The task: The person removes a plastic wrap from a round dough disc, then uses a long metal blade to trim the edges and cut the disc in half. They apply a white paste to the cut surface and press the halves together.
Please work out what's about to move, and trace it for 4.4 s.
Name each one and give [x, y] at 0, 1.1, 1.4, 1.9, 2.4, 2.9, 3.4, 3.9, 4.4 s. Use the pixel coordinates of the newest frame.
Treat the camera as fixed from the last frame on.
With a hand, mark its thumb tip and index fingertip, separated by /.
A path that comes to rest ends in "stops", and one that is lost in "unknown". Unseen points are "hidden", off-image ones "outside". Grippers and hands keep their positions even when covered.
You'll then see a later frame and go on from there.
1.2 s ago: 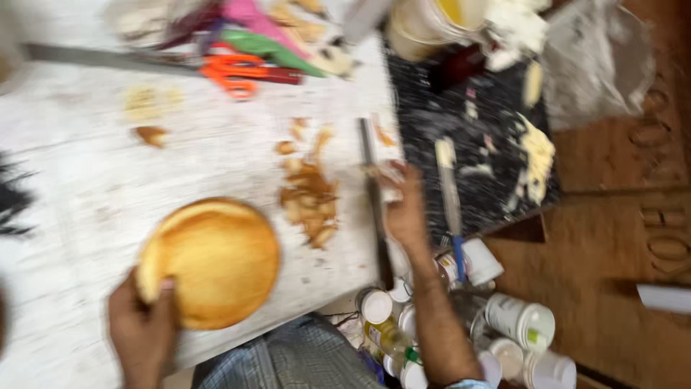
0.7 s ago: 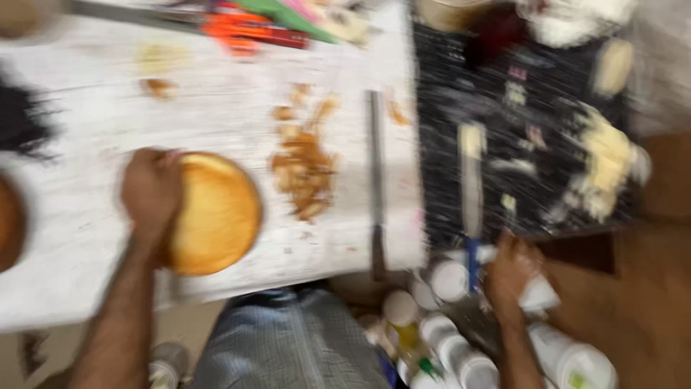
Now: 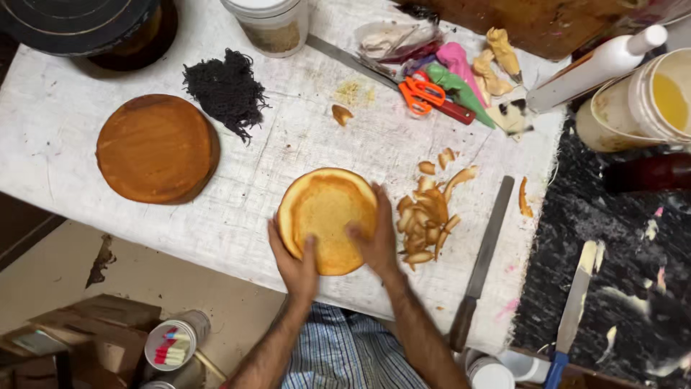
round golden sponge cake: [327, 220] [302, 199] [295, 189] [323, 191] [323, 191] hidden hidden hidden hidden
left hand: [307, 241]/[271, 224] [354, 205]/[347, 173] [349, 199]/[339, 165] [377, 210]/[353, 174] [290, 386]/[285, 367] [335, 380]/[337, 371] [369, 376]/[369, 368] [357, 352]/[357, 344] [356, 338]/[356, 329]
right hand: [351, 227]/[379, 191] [409, 270]/[436, 237] [406, 276]/[420, 245] [404, 281]/[407, 259] outside [386, 293]/[389, 281] [371, 261]/[371, 246] [364, 260]/[372, 244] [389, 268]/[378, 250]

